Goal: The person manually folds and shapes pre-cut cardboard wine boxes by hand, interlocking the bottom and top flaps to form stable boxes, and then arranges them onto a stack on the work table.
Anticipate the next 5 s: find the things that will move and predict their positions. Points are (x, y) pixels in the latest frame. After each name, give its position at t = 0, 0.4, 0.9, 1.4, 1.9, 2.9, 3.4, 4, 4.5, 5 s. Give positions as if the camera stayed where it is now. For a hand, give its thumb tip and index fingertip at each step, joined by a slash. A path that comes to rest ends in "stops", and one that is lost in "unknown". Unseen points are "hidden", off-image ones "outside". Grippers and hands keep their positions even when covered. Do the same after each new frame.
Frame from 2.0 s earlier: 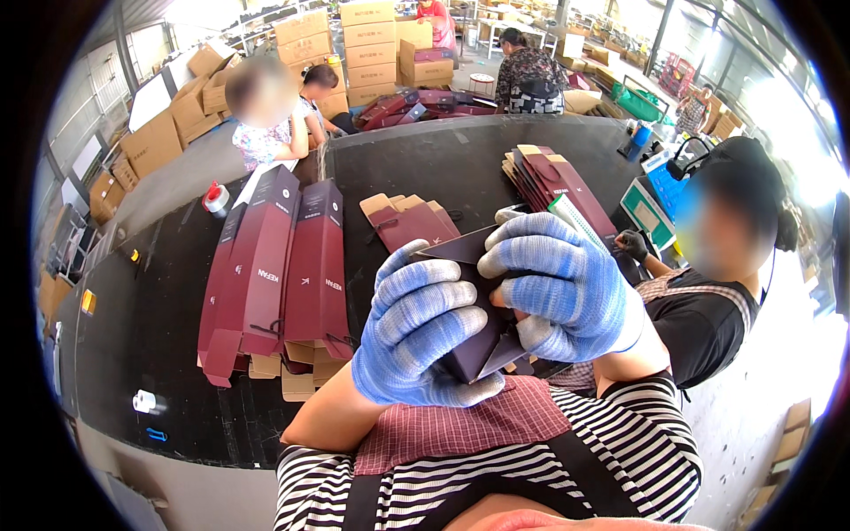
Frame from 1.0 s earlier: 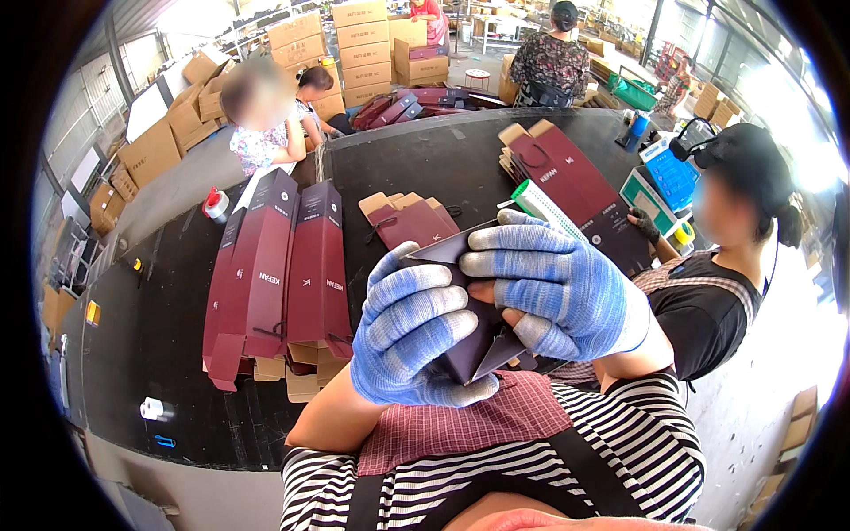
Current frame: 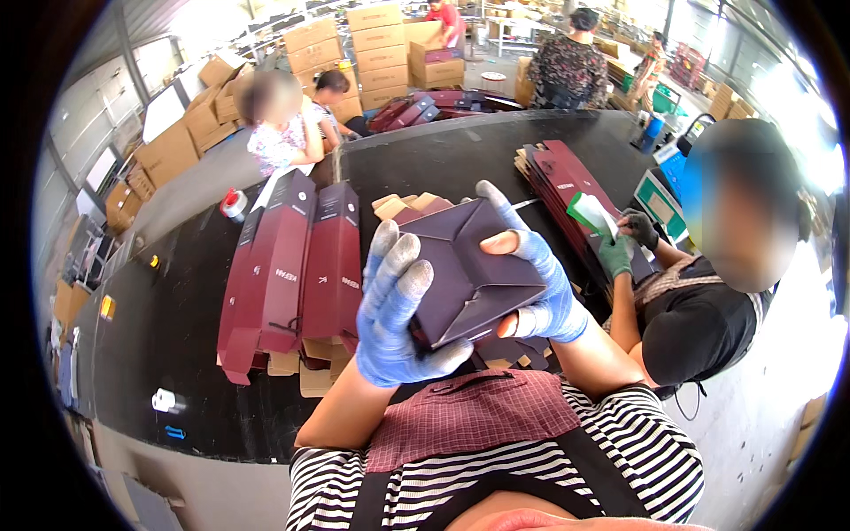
maroon and navy cardboard wine box: (467, 272) (467, 288) (388, 220) (306, 262) (300, 258) (284, 262) stops
maroon and navy cardboard wine box: (433, 206) (433, 206) (433, 206) (485, 256) (487, 255) (470, 258) (457, 270) (449, 271) (458, 287) (466, 301)
left hand: (473, 341)/(430, 263) (465, 348)/(406, 265) (397, 282)/(339, 224) (352, 299)/(345, 273) (355, 312)/(352, 288) (352, 315)/(340, 296) (389, 350)/(374, 326) (392, 347)/(376, 324) (383, 366)/(358, 341) (411, 304)/(416, 289)
right hand: (501, 339)/(485, 242) (506, 340)/(507, 246) (587, 198)/(583, 168) (534, 288)/(547, 270) (561, 296)/(586, 288) (560, 303)/(561, 308) (534, 329)/(529, 332) (533, 330)/(533, 334) (521, 335)/(515, 330) (563, 279)/(528, 264)

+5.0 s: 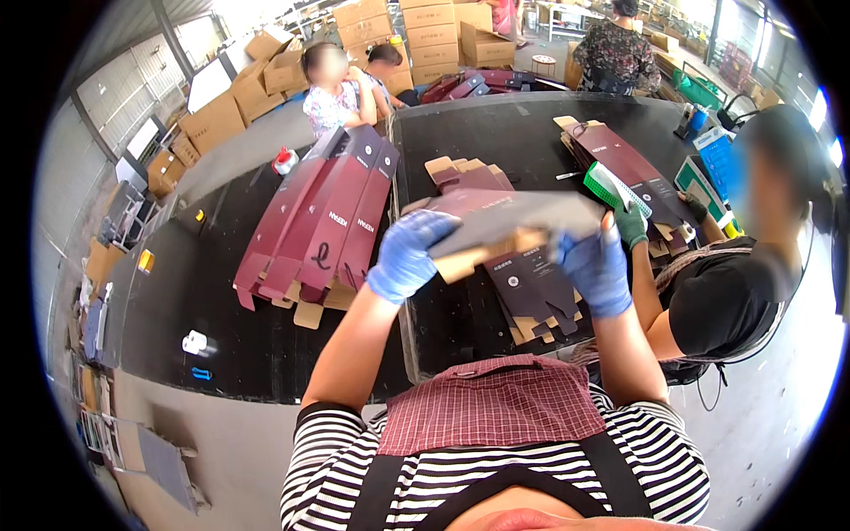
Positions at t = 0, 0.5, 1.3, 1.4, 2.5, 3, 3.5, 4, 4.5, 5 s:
maroon and navy cardboard wine box: (498, 219) (382, 201) (435, 223) (442, 220) (387, 218) (362, 207) (361, 195) (345, 204) (365, 204) (391, 194)
left hand: (448, 237)/(454, 223) (388, 213)/(353, 160) (388, 251)/(414, 177) (391, 260)/(420, 188) (431, 288)/(366, 167) (426, 282)/(365, 147) (408, 245)/(355, 156) (399, 240)/(356, 147) (401, 244)/(389, 164) (386, 253)/(393, 204)
right hand: (589, 219)/(558, 205) (429, 216)/(422, 136) (484, 241)/(454, 170) (478, 241)/(453, 169) (469, 231)/(426, 201) (467, 242)/(429, 205) (448, 243)/(423, 174) (433, 241)/(384, 199) (433, 262)/(406, 224) (438, 297)/(423, 174)

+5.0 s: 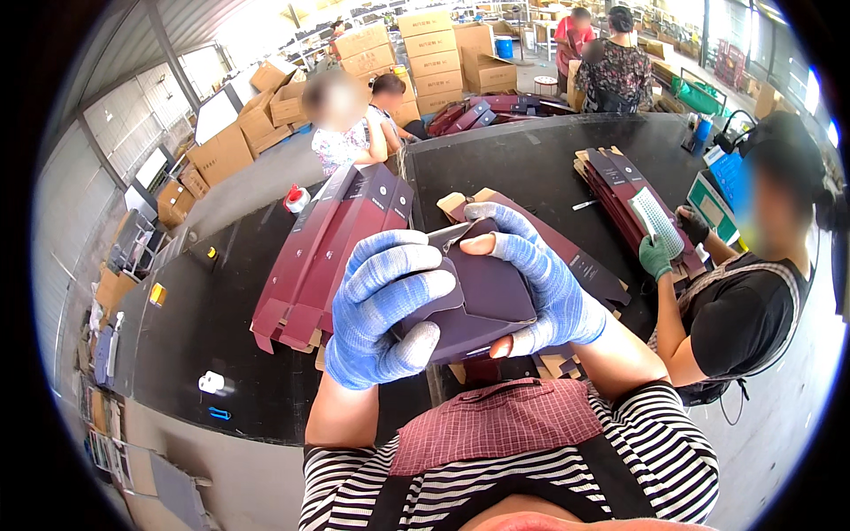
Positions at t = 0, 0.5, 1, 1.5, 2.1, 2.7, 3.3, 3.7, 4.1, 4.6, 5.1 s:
maroon and navy cardboard wine box: (467, 295) (483, 285) (477, 272) (470, 270) (399, 209) (333, 233) (325, 241) stops
maroon and navy cardboard wine box: (551, 246) (551, 246) (551, 246) (551, 246) (551, 246) (539, 251) (533, 257) (519, 267) (515, 212) (470, 265) (498, 259)
left hand: (439, 326)/(443, 276) (443, 336)/(450, 289) (440, 333)/(453, 280) (510, 331)/(442, 229) (403, 270)/(356, 205) (331, 258)/(321, 228) (421, 352)/(410, 327) (481, 321)/(495, 288) (473, 238)/(471, 221) (445, 268)/(401, 204) (464, 274)/(421, 186)
right hand: (488, 361)/(470, 240) (494, 367)/(476, 273) (491, 358)/(475, 262) (519, 324)/(526, 193) (573, 213)/(571, 189) (583, 335)/(598, 322) (586, 317)/(603, 303) (546, 324)/(548, 319) (656, 228)/(649, 203) (542, 281)/(476, 189) (532, 278)/(493, 221)

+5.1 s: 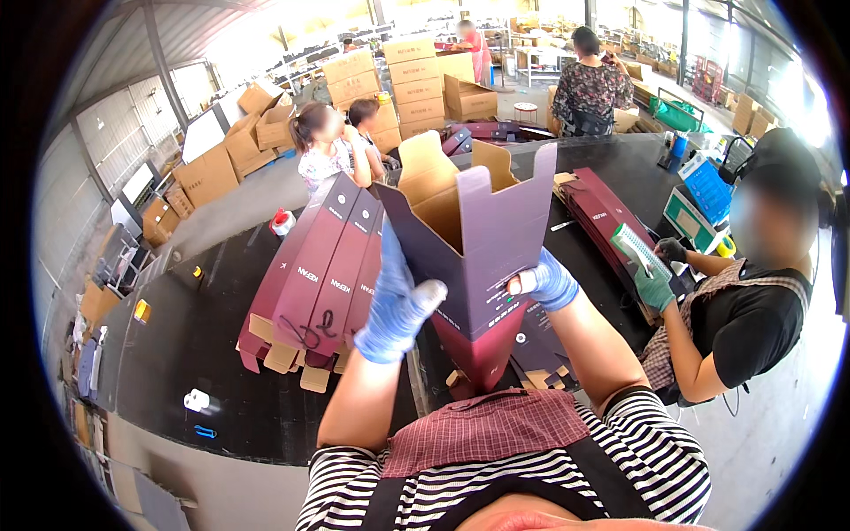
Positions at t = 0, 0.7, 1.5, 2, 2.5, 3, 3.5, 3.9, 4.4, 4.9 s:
maroon and navy cardboard wine box: (475, 259) (448, 280) (452, 257) (457, 274) (450, 277) (469, 269) (472, 277) (469, 280) (459, 274) (461, 273)
left hand: (446, 284)/(405, 206) (462, 329)/(386, 230) (452, 312)/(396, 208) (440, 308)/(402, 231) (440, 311)/(435, 240) (440, 326)/(438, 282) (441, 338)/(441, 301) (437, 339)/(440, 308) (428, 329)/(436, 299) (435, 346)/(443, 294)
right hand: (510, 288)/(472, 237) (517, 310)/(501, 230) (503, 319)/(485, 276) (491, 328)/(447, 261) (485, 346)/(451, 304) (486, 362)/(467, 250) (482, 369)/(464, 262) (480, 369)/(463, 267) (474, 358)/(463, 260) (481, 357)/(471, 250)

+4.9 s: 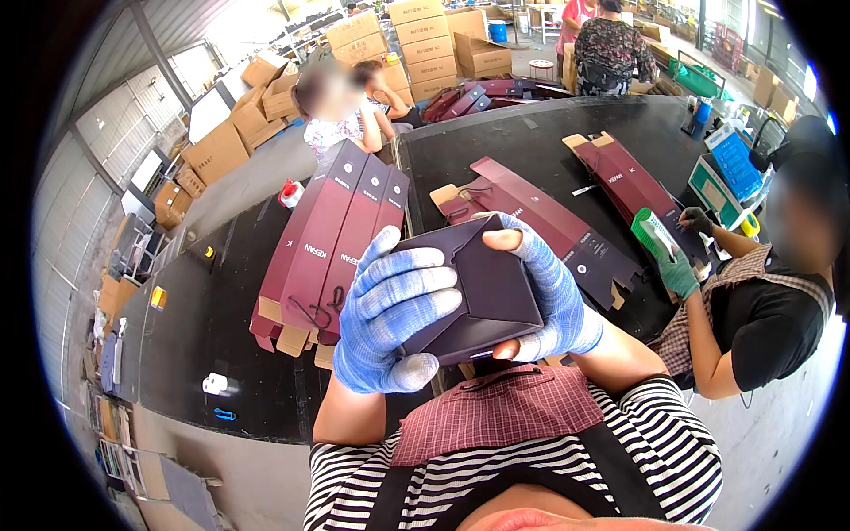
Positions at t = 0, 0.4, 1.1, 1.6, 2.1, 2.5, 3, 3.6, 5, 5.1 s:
maroon and navy cardboard wine box: (471, 292) (478, 263) (403, 237) (419, 221) (413, 214) (447, 222) stops
maroon and navy cardboard wine box: (554, 223) (554, 223) (554, 223) (543, 217) (568, 260) (578, 277) (571, 257) (562, 233) (546, 241) (523, 225)
left hand: (443, 358)/(453, 293) (498, 332)/(428, 220) (427, 261)/(388, 221) (427, 292)/(429, 276) (415, 282)/(410, 260) (480, 334)/(475, 309) (466, 360)/(462, 339) (457, 377)/(457, 350) (437, 270)/(433, 236) (420, 265)/(410, 238)
right hand: (497, 363)/(486, 239) (504, 335)/(515, 219) (543, 254)/(540, 238) (595, 301)/(603, 293) (602, 313)/(619, 297) (596, 313)/(609, 302) (599, 288)/(618, 270) (580, 309)/(598, 292) (556, 243)/(566, 193) (513, 254)/(539, 186)

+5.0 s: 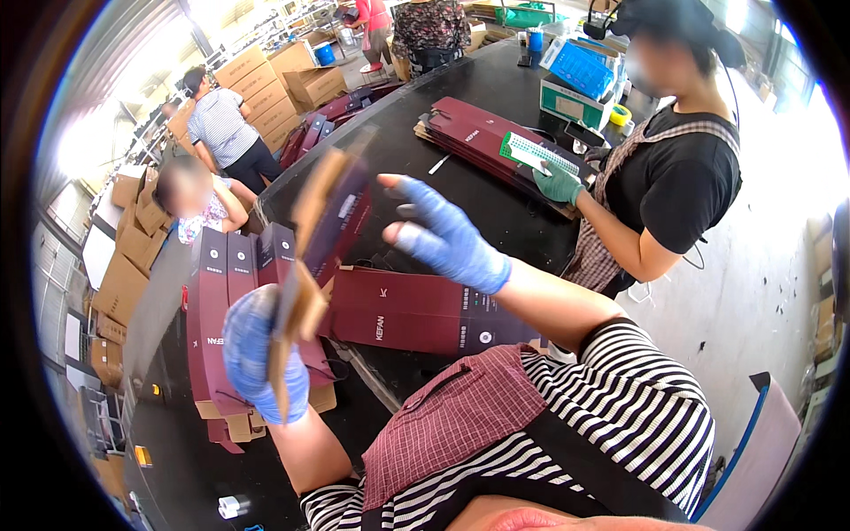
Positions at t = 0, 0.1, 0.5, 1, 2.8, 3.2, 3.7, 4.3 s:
maroon and navy cardboard wine box: (319, 252) (297, 247) (179, 298) (190, 373) (335, 268) (340, 294) (314, 322) (320, 327)
stack of flat maroon and navy box blanks: (422, 315) (422, 315) (425, 308) (432, 262) (433, 339) (433, 339) (433, 339) hidden
left hand: (285, 318)/(269, 289) (269, 322)/(251, 301) (134, 401)/(123, 394) (141, 489)/(125, 478) (300, 309)/(237, 261) (304, 364)/(252, 235) (353, 369)/(241, 261) (362, 380)/(248, 265)
right hand: (390, 235)/(384, 182) (359, 265)/(354, 190) (445, 362)/(419, 331) (455, 288)/(441, 262) (388, 290)/(337, 245) (388, 261)/(321, 250) (410, 354)/(331, 265) (375, 329)/(312, 298)

